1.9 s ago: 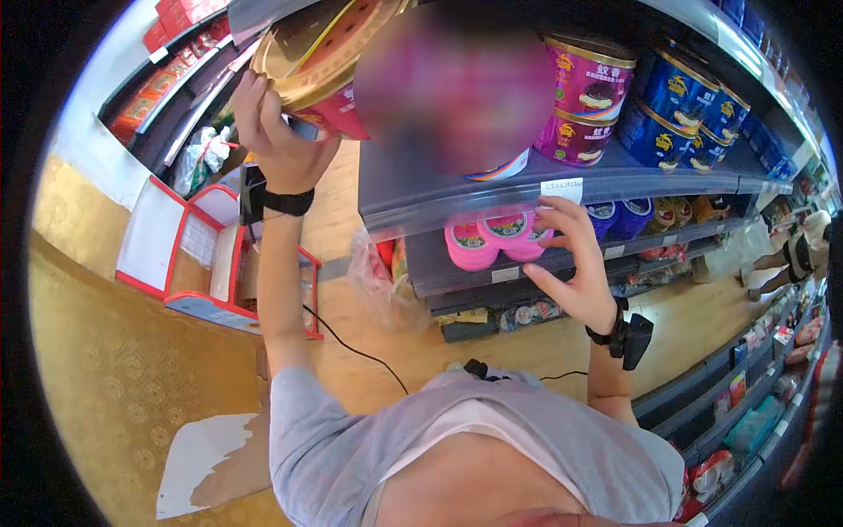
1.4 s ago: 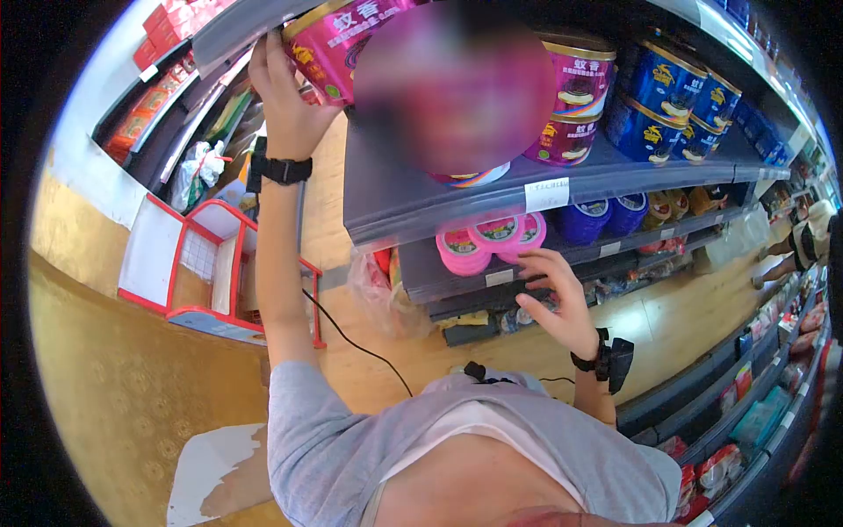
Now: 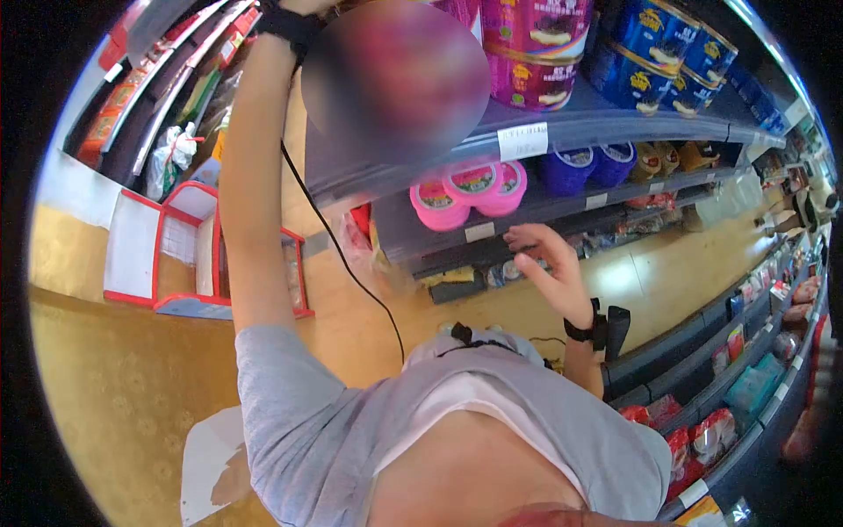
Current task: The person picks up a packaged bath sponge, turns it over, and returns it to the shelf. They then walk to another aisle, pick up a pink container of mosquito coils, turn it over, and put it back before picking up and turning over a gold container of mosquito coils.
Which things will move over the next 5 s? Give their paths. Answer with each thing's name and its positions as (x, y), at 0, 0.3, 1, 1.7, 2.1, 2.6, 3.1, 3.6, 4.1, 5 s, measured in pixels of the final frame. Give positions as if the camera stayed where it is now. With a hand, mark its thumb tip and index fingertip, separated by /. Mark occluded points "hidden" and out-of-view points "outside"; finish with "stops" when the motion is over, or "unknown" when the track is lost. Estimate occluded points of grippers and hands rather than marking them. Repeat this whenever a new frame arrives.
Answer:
round purple mosquito coil container: (570, 162) (570, 162) (570, 162) (574, 165) (562, 174) (588, 168) (599, 227) (593, 258) (606, 252) (613, 233)

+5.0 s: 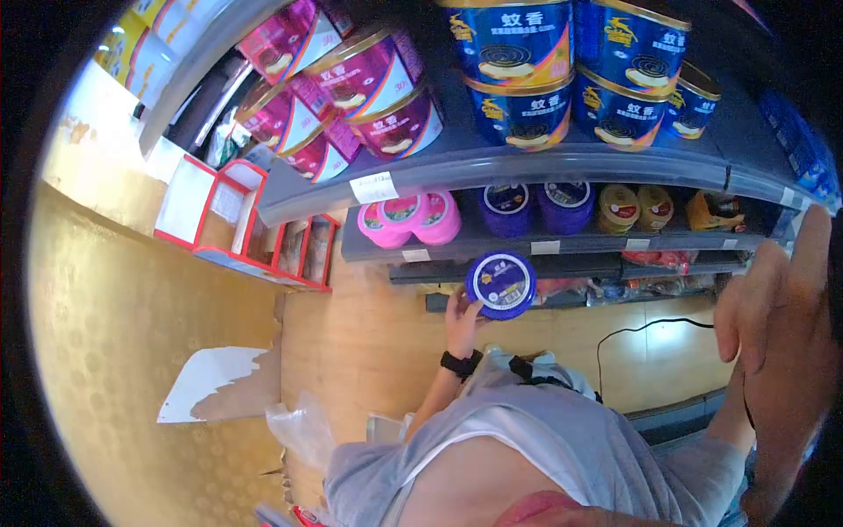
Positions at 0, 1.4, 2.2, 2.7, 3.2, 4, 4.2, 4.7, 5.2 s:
round purple mosquito coil container: (502, 285) (537, 260) (527, 282) (533, 282) (530, 287) (534, 264) (526, 254) (525, 261) (508, 203)
left hand: (479, 301)/(468, 285) (493, 269)/(486, 243) (517, 296)/(544, 305) (503, 296)/(499, 281) (526, 306)/(523, 288) (525, 294)/(512, 267) (490, 272)/(492, 262) (496, 283)/(490, 262) (488, 285)/(490, 270)
right hand: (787, 309)/(765, 285) (570, 292)/(571, 273) (545, 295)/(546, 264) (556, 276)/(558, 273) (555, 279)/(556, 277) (561, 272)/(557, 259) (557, 279)/(563, 254) (551, 279)/(560, 263) (525, 214)/(539, 207)

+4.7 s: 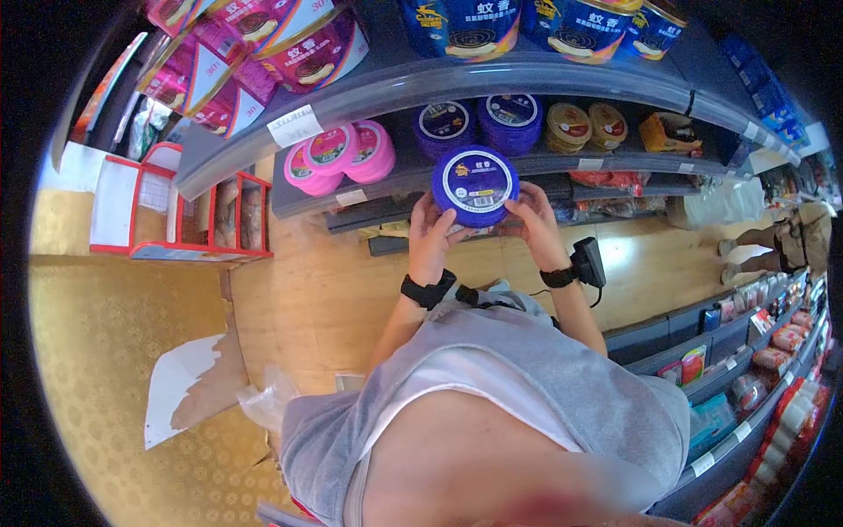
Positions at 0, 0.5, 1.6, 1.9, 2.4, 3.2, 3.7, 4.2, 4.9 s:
round purple mosquito coil container: (476, 186) (448, 128) (443, 120) stops
round gold mosquito coil container: (568, 125) (568, 125) (568, 125) (568, 125) (572, 123) (599, 231) (615, 247) (627, 260) (627, 265)
left hand: (447, 212)/(437, 190) (438, 216)/(437, 200) (435, 140)/(445, 140) (442, 138)/(454, 138) (475, 177)/(478, 169) (583, 235)/(584, 233) (602, 241)/(599, 239) (621, 271)/(627, 246) (624, 272)/(631, 253)
right hand: (509, 201)/(516, 184) (470, 135)/(485, 127) (525, 174)/(520, 166) (567, 156)/(583, 146) (556, 141)/(578, 101) (590, 251)/(616, 212) (637, 252)/(626, 249) (635, 262)/(638, 255) (632, 265)/(640, 256)

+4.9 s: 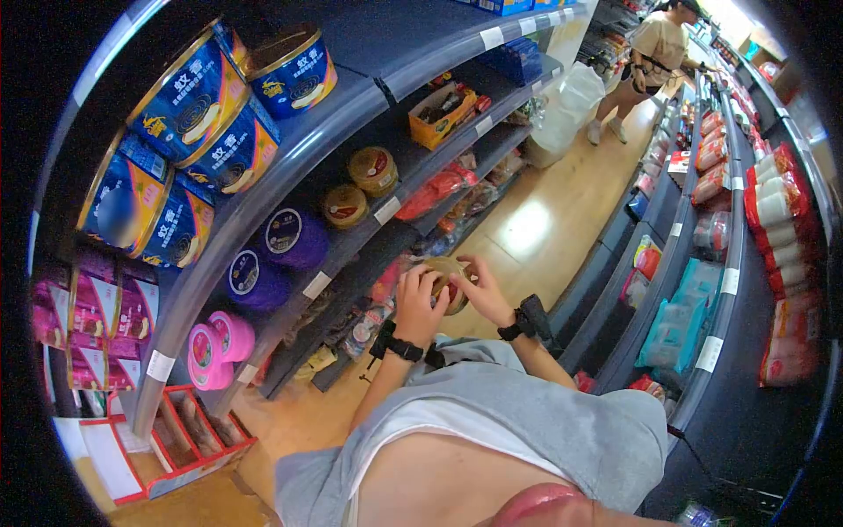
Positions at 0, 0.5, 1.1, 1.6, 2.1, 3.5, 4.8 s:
round gold mosquito coil container: (441, 285) (439, 292) (441, 296) (443, 300) (441, 301) (432, 301) (420, 298)
left hand: (445, 291)/(436, 271) (439, 297)/(430, 278) (439, 303)/(434, 286) (440, 306)/(435, 288) (437, 308)/(431, 288) (431, 308)/(419, 289) (415, 307)/(400, 286)
right hand: (452, 277)/(459, 259) (449, 282)/(456, 263) (452, 287)/(458, 268) (451, 290)/(457, 270) (448, 292)/(456, 270) (444, 291)/(449, 271) (430, 288)/(438, 262)

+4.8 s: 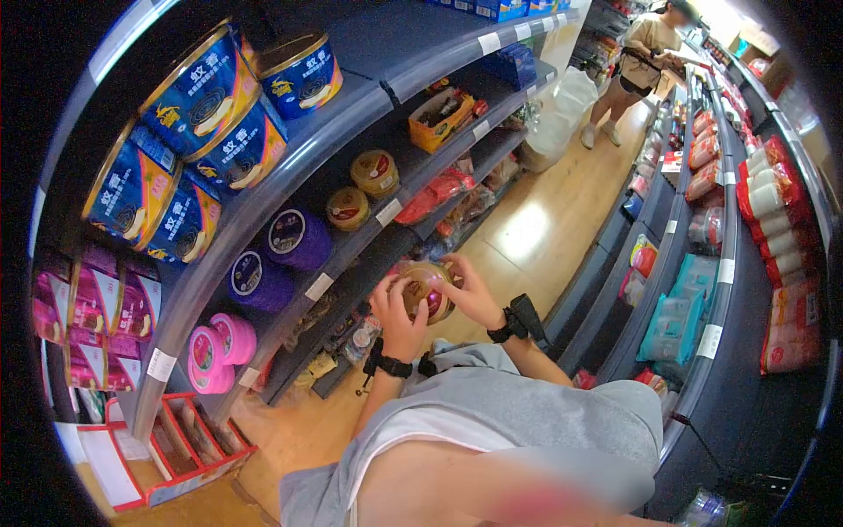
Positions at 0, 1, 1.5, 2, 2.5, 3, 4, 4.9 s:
round gold mosquito coil container: (425, 292) (292, 343) (267, 361) (275, 357) (271, 354) (277, 344) (291, 337) (279, 340)
left hand: (420, 302)/(406, 281) (309, 387)/(259, 331) (272, 402)/(246, 349) (272, 385)/(255, 347) (268, 386)/(245, 346) (290, 380)/(242, 334) (301, 362)/(251, 331) (280, 358)/(246, 334)
right hand: (435, 283)/(442, 258) (307, 306)/(301, 300) (289, 354)/(281, 326) (291, 359)/(288, 324) (292, 347)/(287, 316) (293, 327)/(288, 303) (304, 304)/(297, 315) (297, 347)/(279, 320)

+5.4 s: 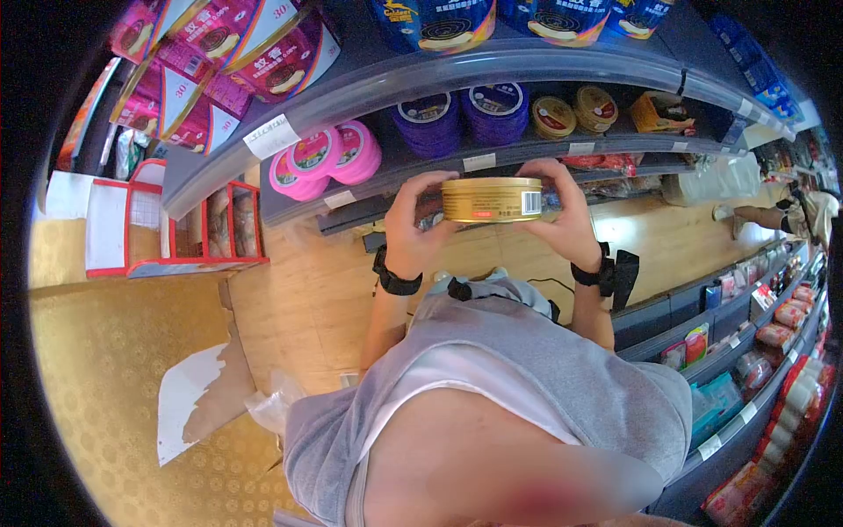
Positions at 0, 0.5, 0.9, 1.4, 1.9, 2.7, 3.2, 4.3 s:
round gold mosquito coil container: (493, 200) (500, 201) (494, 200) (498, 186) (500, 185) (532, 193) (582, 189) (575, 127)
left hand: (465, 219)/(447, 175) (468, 215)/(466, 171) (480, 220)/(462, 175) (469, 209)/(462, 178) (469, 207)/(473, 193) (486, 196)/(478, 165) (561, 200)/(544, 161) (548, 150)/(542, 144)
right hand: (515, 221)/(529, 170) (521, 221)/(532, 179) (522, 220)/(530, 175) (530, 209)/(538, 168) (533, 209)/(540, 166) (569, 219)/(571, 182) (609, 215)/(627, 177) (592, 142)/(586, 144)

